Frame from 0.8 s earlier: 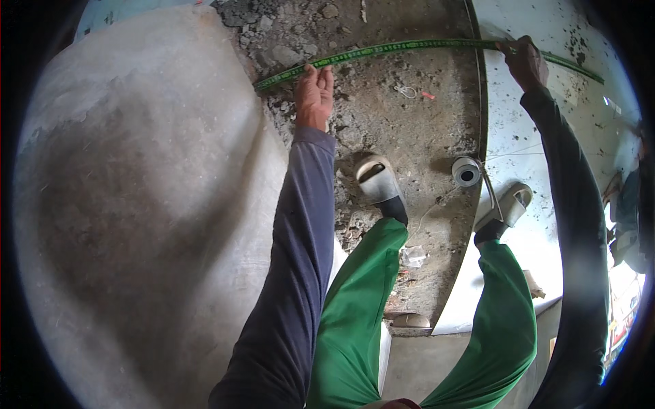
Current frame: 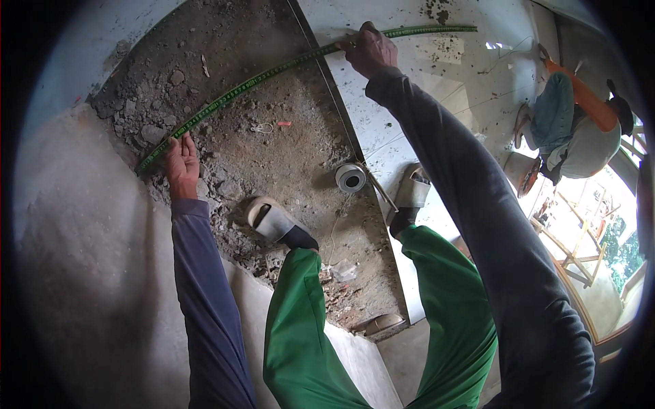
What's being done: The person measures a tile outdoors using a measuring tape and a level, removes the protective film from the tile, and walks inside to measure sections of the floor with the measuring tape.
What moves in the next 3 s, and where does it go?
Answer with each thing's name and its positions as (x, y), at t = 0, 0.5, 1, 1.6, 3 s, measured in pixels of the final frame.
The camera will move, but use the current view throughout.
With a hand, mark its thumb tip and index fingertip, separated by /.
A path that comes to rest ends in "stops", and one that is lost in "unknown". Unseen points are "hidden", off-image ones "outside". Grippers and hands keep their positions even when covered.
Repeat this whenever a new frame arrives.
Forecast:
green measuring tape: (302, 59) (301, 62) (368, 105) (509, 326) (435, 364)
left hand: (172, 137)/(178, 133) (173, 136)/(179, 133) (219, 121)/(223, 118) (476, 286)/(468, 279) (485, 333)/(479, 338)
right hand: (341, 44)/(359, 39) (340, 42)/(359, 37) (462, 141)/(469, 136) (527, 339)/(518, 331) (434, 368)/(426, 372)

